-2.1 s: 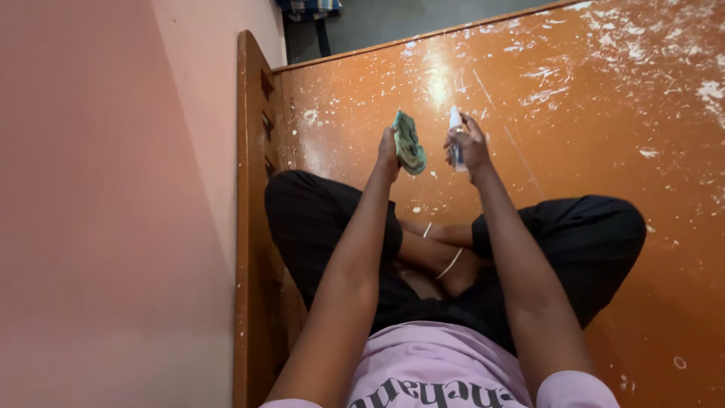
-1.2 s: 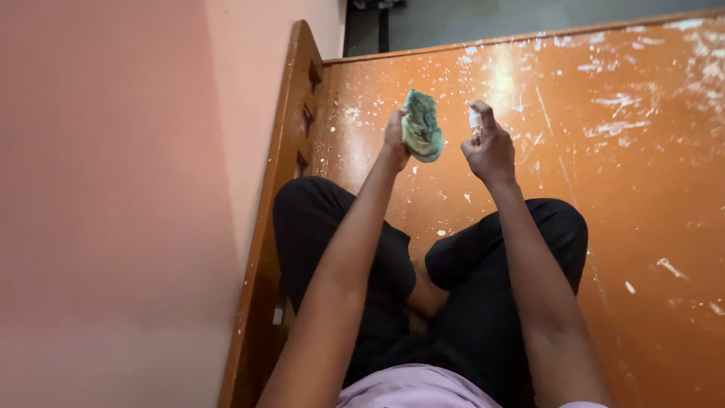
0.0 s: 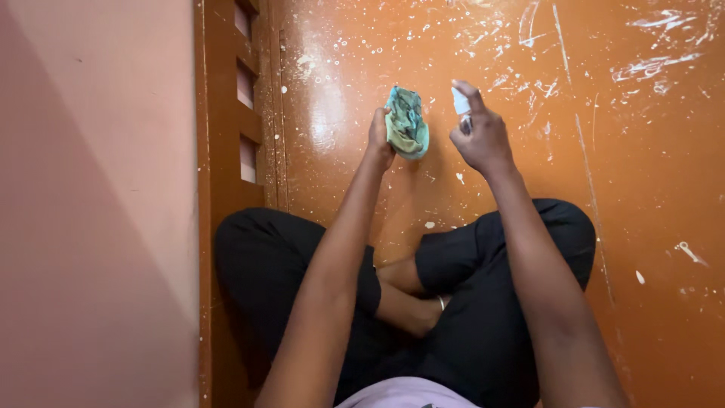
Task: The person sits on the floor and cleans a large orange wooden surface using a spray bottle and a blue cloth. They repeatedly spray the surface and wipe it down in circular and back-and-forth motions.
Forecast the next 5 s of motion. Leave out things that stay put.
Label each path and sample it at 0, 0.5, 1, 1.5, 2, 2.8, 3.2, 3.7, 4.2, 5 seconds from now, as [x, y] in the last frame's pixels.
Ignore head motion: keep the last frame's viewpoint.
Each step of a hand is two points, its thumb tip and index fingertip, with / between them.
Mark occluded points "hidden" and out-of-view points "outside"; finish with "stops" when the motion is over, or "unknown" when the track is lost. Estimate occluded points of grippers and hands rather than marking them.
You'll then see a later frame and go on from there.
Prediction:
blue cleaning cloth: [406, 122] [408, 113] [411, 110] [413, 113] [406, 134] [386, 53] [393, 141] [386, 110] [358, 60] [385, 144]
small clear spray bottle with white nozzle: [466, 116] [474, 120] [469, 58] [455, 90] [473, 78] [462, 78] [460, 82] [453, 86] [454, 90] [450, 97]
left hand: [387, 109]/[405, 108] [389, 99]/[407, 97] [390, 101]/[409, 96] [391, 102]/[409, 97] [424, 142]/[425, 118] [408, 62]/[406, 39] [419, 145]/[409, 121] [411, 116]/[401, 93] [381, 61]/[371, 39] [411, 146]/[396, 123]
right hand: [461, 125]/[467, 81] [526, 68]/[547, 62] [447, 70]/[466, 25] [453, 91]/[445, 63] [462, 88]/[470, 47] [447, 82]/[461, 56] [447, 88]/[456, 65] [449, 96]/[458, 71] [449, 102]/[462, 70] [449, 108]/[456, 81]

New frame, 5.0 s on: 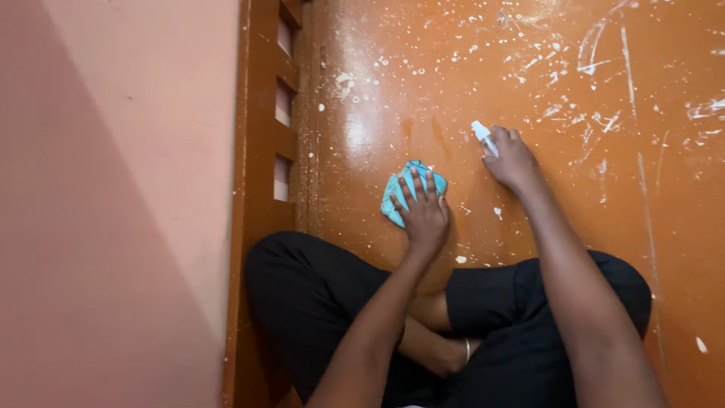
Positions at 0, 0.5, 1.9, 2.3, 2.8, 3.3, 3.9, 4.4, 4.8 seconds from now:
blue cleaning cloth: [413, 193] [419, 119] [402, 168] [412, 106] [342, 91] [376, 143] [425, 130] [425, 122] [439, 129]
small clear spray bottle with white nozzle: [489, 144] [477, 134] [477, 122] [479, 123] [481, 125] [477, 121] [480, 120] [476, 126] [416, 105]
left hand: [442, 197]/[427, 172] [447, 126]/[436, 100] [430, 168]/[408, 145] [438, 112]/[426, 87] [361, 86]/[343, 70] [403, 142]/[383, 123] [452, 143]/[444, 114] [472, 132]/[451, 111] [426, 123]/[413, 107]
right hand: [488, 155]/[497, 126] [479, 146]/[480, 119] [478, 135]/[485, 110] [479, 139]/[485, 112] [482, 141]/[488, 114] [480, 136]/[486, 111] [480, 134]/[487, 108] [476, 133]/[486, 110] [425, 141]/[434, 109]

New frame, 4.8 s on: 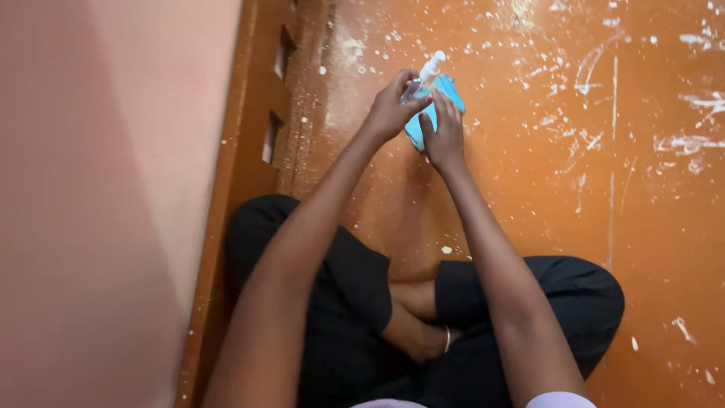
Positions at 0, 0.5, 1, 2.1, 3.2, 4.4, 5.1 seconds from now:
blue cleaning cloth: [435, 112] [389, 155] [393, 77] [439, 56] [348, 132] [367, 170] [429, 165]
small clear spray bottle with white nozzle: [421, 82] [391, 89] [416, 92] [399, 79] [391, 82] [395, 100] [397, 101]
left hand: [427, 102]/[417, 83] [397, 103]/[385, 80] [412, 101]/[409, 80] [406, 92]/[393, 76] [396, 98]/[387, 78] [396, 117]/[390, 99] [400, 119]/[393, 98]
right hand: [419, 121]/[435, 92] [371, 179]/[385, 155] [378, 99]/[378, 66] [414, 69]/[432, 40] [342, 151]/[347, 124] [349, 186]/[353, 162] [407, 177]/[422, 152]

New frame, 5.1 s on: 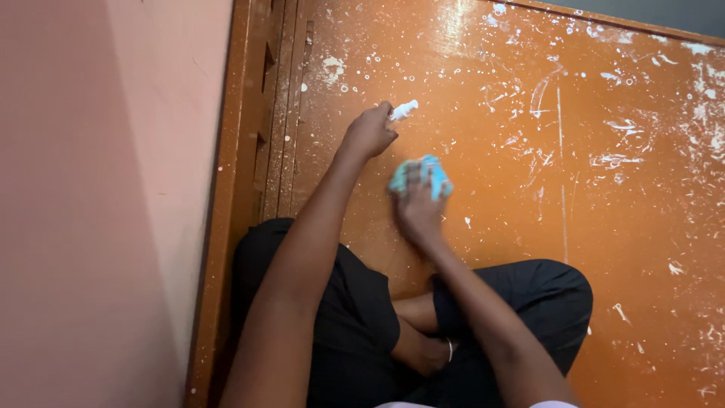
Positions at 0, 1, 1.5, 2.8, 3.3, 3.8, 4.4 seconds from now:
blue cleaning cloth: [420, 180] [393, 56] [495, 108] [490, 49] [492, 136] [426, 156] [435, 101]
small clear spray bottle with white nozzle: [392, 117] [393, 91] [394, 102] [397, 96] [399, 98] [406, 105] [405, 110]
left hand: [394, 135]/[387, 114] [398, 102]/[390, 79] [400, 116]/[394, 96] [401, 101]/[399, 73] [399, 106]/[403, 78] [405, 113]/[409, 86] [404, 118]/[405, 94]
right hand: [398, 192]/[413, 167] [378, 68]/[379, 44] [478, 108]/[493, 86] [472, 52]/[486, 31] [471, 147]/[487, 120] [414, 174]/[408, 148] [413, 120]/[419, 94]

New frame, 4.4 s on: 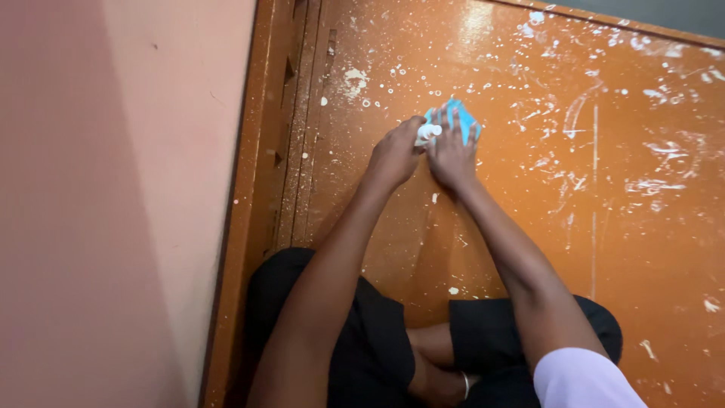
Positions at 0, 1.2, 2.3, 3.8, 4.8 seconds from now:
blue cleaning cloth: [452, 124] [486, 98] [384, 222] [506, 147] [441, 66]
small clear spray bottle with white nozzle: [420, 138] [413, 138] [409, 141] [414, 136] [418, 123]
left hand: [419, 147]/[421, 122] [415, 145]/[415, 119] [404, 152]/[407, 135] [412, 147]/[414, 126] [422, 131]/[420, 99]
right hand: [427, 143]/[435, 115] [467, 102]/[482, 80] [367, 246]/[371, 224] [484, 151]/[499, 126] [421, 76]/[431, 47]

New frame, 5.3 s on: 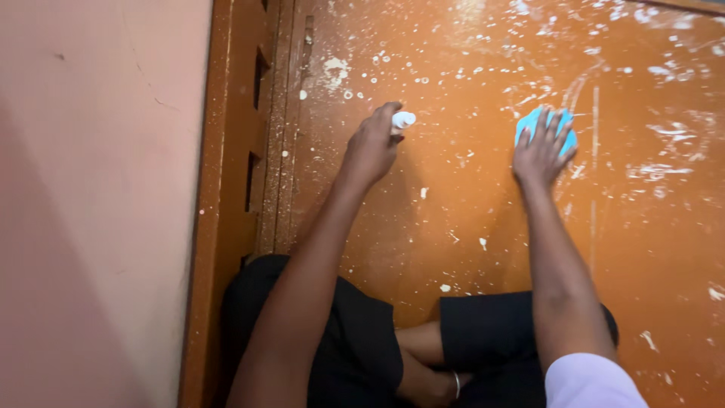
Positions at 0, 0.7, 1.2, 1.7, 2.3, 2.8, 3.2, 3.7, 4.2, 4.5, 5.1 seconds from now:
blue cleaning cloth: [545, 134] [336, 205] [439, 120] [428, 200] [444, 187] [441, 184] [325, 190] [454, 68] [579, 187] [492, 202] [436, 188]
left hand: [397, 134]/[397, 105] [395, 138]/[393, 115] [396, 130]/[390, 103] [391, 140]/[391, 119] [389, 140]/[387, 118] [387, 139]/[387, 119] [396, 137]/[395, 115] [411, 138]/[401, 113] [411, 146]/[398, 127] [409, 148]/[396, 131] [413, 139]/[400, 122]
right hand: [526, 129]/[548, 108] [320, 224]/[325, 189] [419, 130]/[429, 102] [405, 208]/[420, 182] [500, 190]/[489, 179] [404, 199]/[429, 173] [325, 225]/[318, 194] [431, 85]/[439, 60] [550, 176]/[575, 164] [461, 198]/[488, 183] [466, 179]/[470, 176]

